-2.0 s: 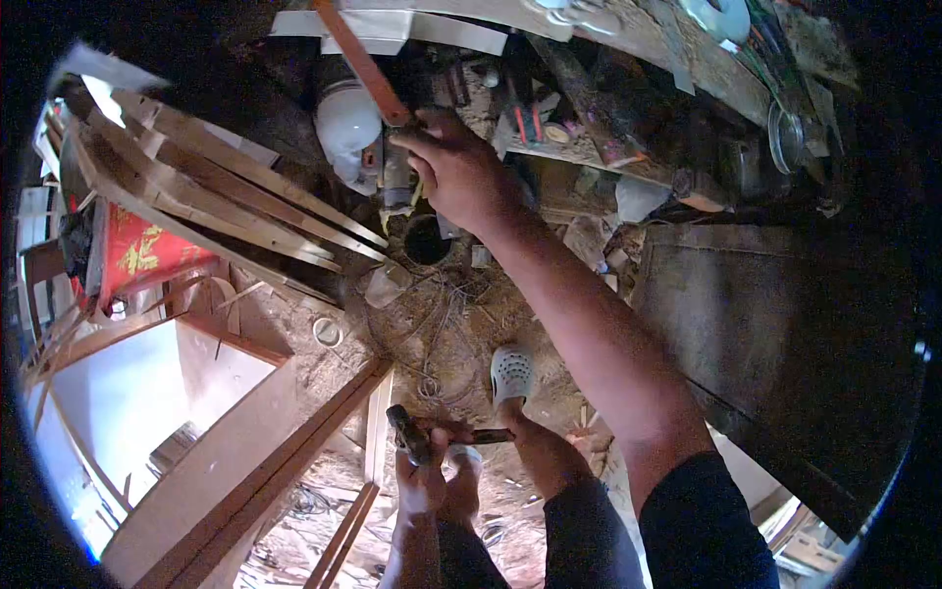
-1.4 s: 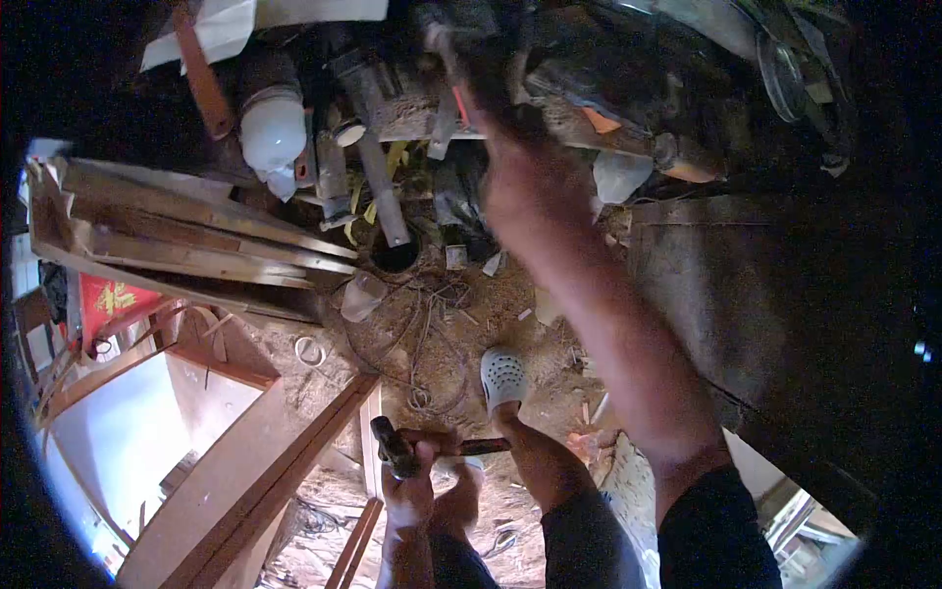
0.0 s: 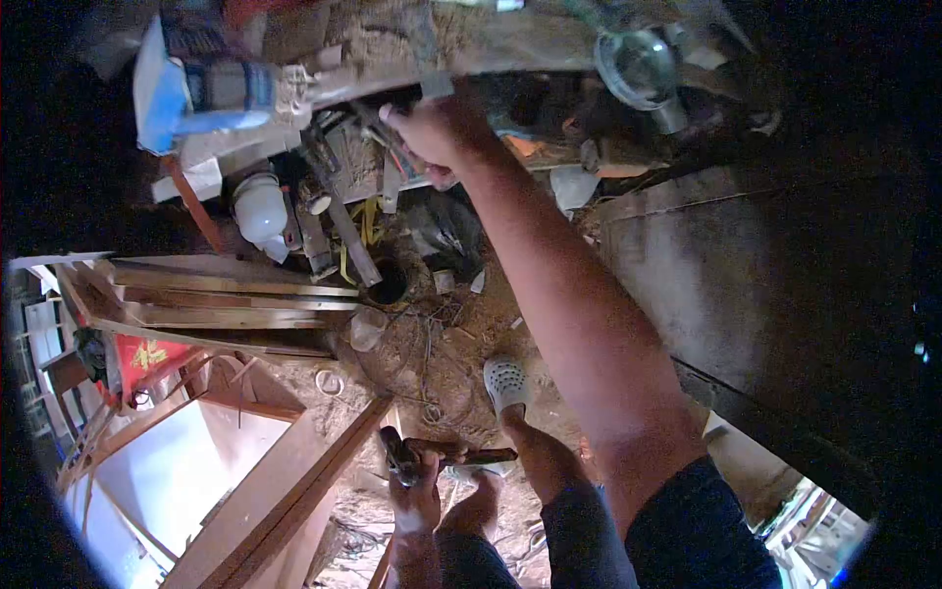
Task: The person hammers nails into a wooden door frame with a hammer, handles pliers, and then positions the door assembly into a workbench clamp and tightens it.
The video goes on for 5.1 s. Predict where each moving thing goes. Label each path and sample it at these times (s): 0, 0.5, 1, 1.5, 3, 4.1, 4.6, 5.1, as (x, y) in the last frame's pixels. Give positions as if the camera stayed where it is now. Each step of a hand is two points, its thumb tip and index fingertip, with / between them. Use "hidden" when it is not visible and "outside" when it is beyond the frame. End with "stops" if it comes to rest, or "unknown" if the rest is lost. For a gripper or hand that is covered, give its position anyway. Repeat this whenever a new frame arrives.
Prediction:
ball-peen hammer: (439, 455) outside hidden hidden hidden hidden outside hidden
long dark pincer pliers: (405, 112) outside hidden hidden hidden hidden hidden hidden
left hand: (432, 457)/(434, 458) outside unknown
right hand: (378, 113)/(407, 102) outside/(492, 569) unknown

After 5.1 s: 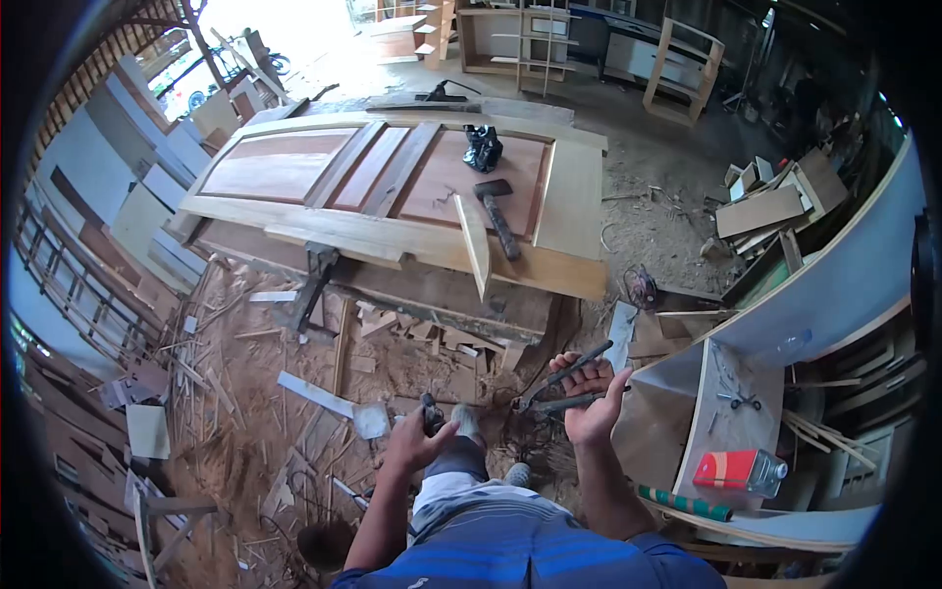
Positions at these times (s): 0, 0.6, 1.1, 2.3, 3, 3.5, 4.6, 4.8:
ball-peen hammer: (418, 418) (399, 278) (362, 228) (355, 193) (358, 189) (356, 193) (431, 188) (433, 191)
long dark pincer pliers: (567, 386) (561, 247) (477, 137) (425, 97) (459, 116) (431, 95) (512, 171) (507, 194)
left hand: (457, 424)/(432, 423) (430, 266)/(414, 261) (395, 215)/(382, 203) (390, 200)/(380, 184) (392, 201)/(382, 188) (390, 198)/(380, 185) (437, 210)/(447, 196) (444, 214)/(454, 196)
right hand: (632, 370)/(592, 364) (606, 216)/(573, 216) (498, 110)/(478, 114) (423, 77)/(420, 87) (477, 90)/(459, 94) (438, 66)/(422, 77) (491, 155)/(514, 167) (483, 171)/(501, 172)

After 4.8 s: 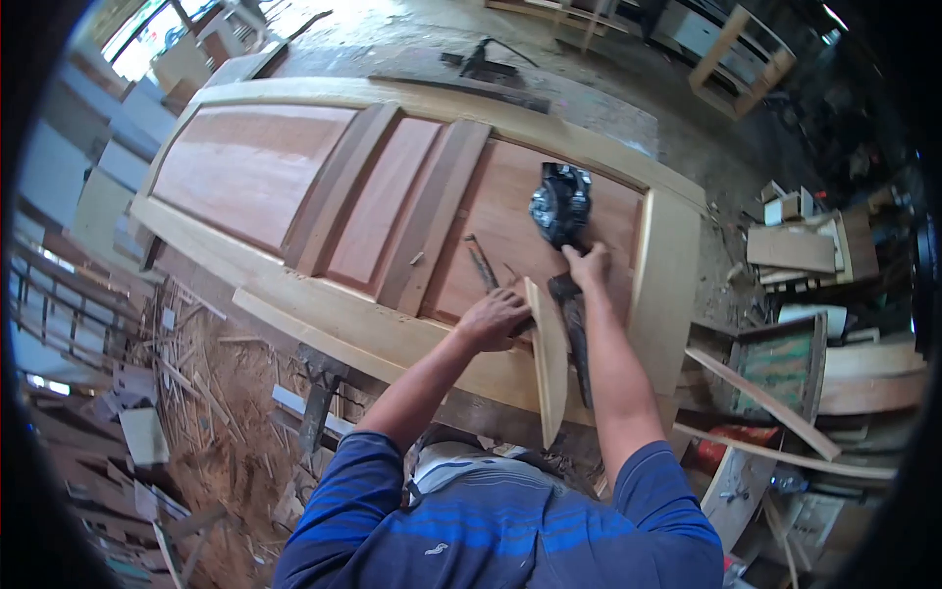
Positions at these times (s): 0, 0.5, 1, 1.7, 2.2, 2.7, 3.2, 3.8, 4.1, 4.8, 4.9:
metal screw clamp with crank: (478, 60) (478, 60) (478, 60) (478, 60) (478, 60) (478, 60) (478, 60) (478, 60) (475, 60) (463, 72) (463, 72)
left hand: (511, 339)/(528, 313) (525, 366)/(531, 335) (578, 378)/(555, 342) (594, 360)/(570, 337) (591, 362)/(568, 334) (623, 331)/(602, 320) (679, 226)/(654, 210) (603, 133)/(575, 121) (607, 132)/(577, 121) (563, 93)/(540, 104) (535, 85)/(514, 90)
right hand: (564, 249)/(587, 248) (574, 360)/(589, 326) (616, 386)/(624, 355) (662, 343)/(661, 306) (678, 340)/(669, 304) (707, 259)/(697, 231) (705, 223)/(683, 205) (543, 60)/(539, 57) (534, 65)/(529, 65) (488, 41)/(479, 38) (488, 42)/(480, 41)

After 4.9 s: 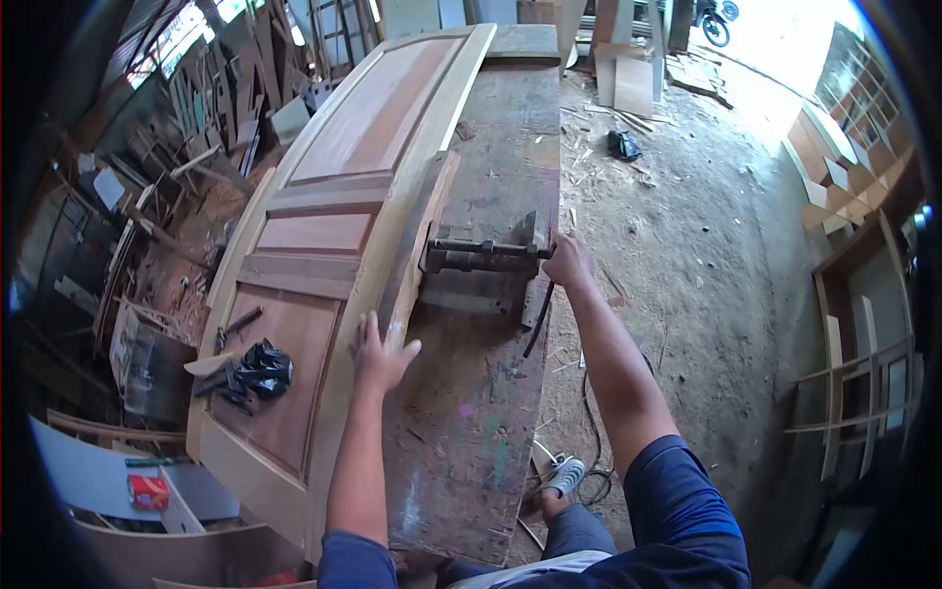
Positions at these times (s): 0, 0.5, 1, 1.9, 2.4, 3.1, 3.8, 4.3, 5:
metal screw clamp with crank: (490, 253) (488, 260) (488, 265) (494, 264) (507, 263) (508, 261) (510, 266) (506, 280) (507, 250)
long brown wooden block: (418, 246) (420, 244) (425, 237) (431, 236) (429, 229) (427, 238) (425, 238) (433, 231) (435, 219)
left hand: (414, 348)/(368, 313) (398, 328)/(370, 307) (406, 311)/(374, 317) (410, 314)/(380, 323) (411, 308)/(384, 320) (410, 314)/(382, 318) (409, 315)/(384, 316) (418, 295)/(397, 267) (429, 272)/(401, 252)
right hand: (552, 262)/(554, 250) (551, 269)/(546, 264) (549, 274)/(547, 269) (557, 277)/(554, 271) (560, 269)/(575, 263) (591, 303)/(565, 324) (588, 298)/(566, 305) (592, 309)/(567, 312) (599, 251)/(571, 260)

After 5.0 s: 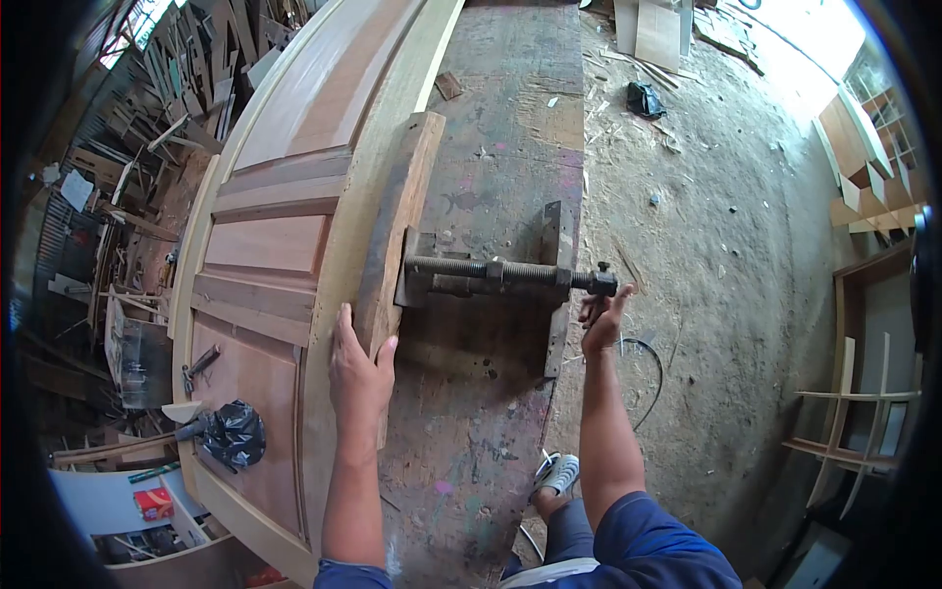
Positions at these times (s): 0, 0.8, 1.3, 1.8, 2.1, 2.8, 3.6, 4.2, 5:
metal screw clamp with crank: (505, 274) (502, 297) (501, 306) (502, 311) (501, 301) (507, 299) (495, 326) (503, 318) (508, 312)
left hand: (388, 343)/(345, 314) (385, 329)/(349, 324) (391, 283)/(361, 282) (392, 280)/(362, 280) (389, 275)/(363, 279) (390, 281)/(360, 283) stops
right hand: (633, 290)/(592, 294) (627, 330)/(587, 331) (638, 323)/(602, 306) (671, 231)/(617, 194) (711, 160)/(604, 140) (642, 270)/(580, 296) (730, 272)/(638, 347) (679, 298)/(601, 372) (608, 334)/(614, 314)

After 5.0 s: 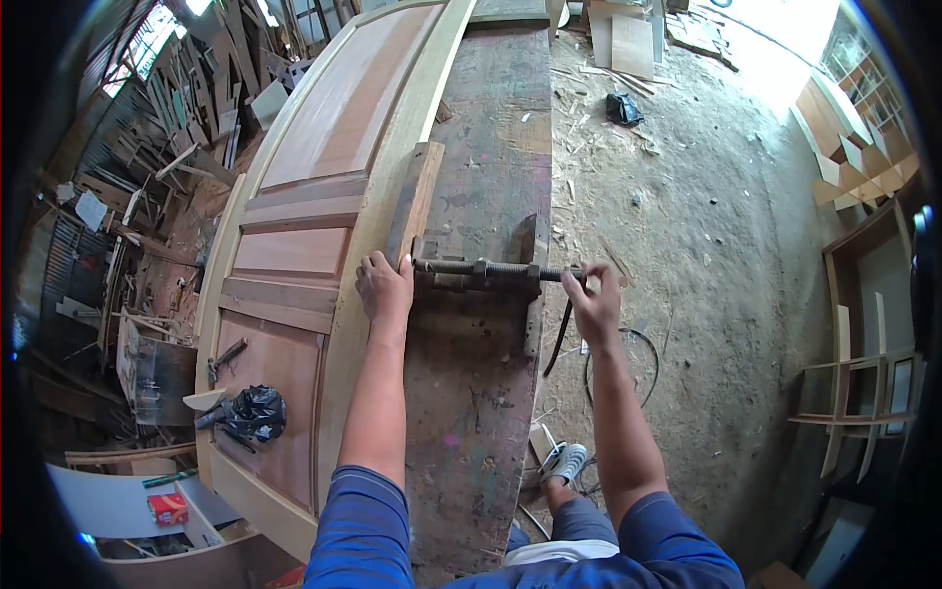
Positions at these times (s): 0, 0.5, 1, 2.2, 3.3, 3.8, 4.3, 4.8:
paneled wooden door: (291, 250) (291, 250) (291, 250) (291, 263) (262, 284) (262, 281) (269, 273) (257, 242)
metal screw clamp with crank: (493, 272) (495, 273) (493, 273) (477, 290) stops
long brown wooden block: (406, 239) (404, 238) (404, 237) (389, 297) stops
left hand: (407, 258)/(382, 261) (406, 258)/(381, 261) (405, 255)/(382, 260) (282, 541)/(276, 543) (206, 482)/(218, 473) (211, 479)/(220, 471) (212, 477)/(221, 470) (208, 443)/(217, 436)
right hand: (572, 282)/(576, 267) (462, 289)/(464, 255) (453, 296)/(462, 254) (412, 441)/(426, 419) (370, 563)/(378, 550) (357, 586)/(360, 567) (358, 586)/(362, 568) (367, 551)/(375, 533)

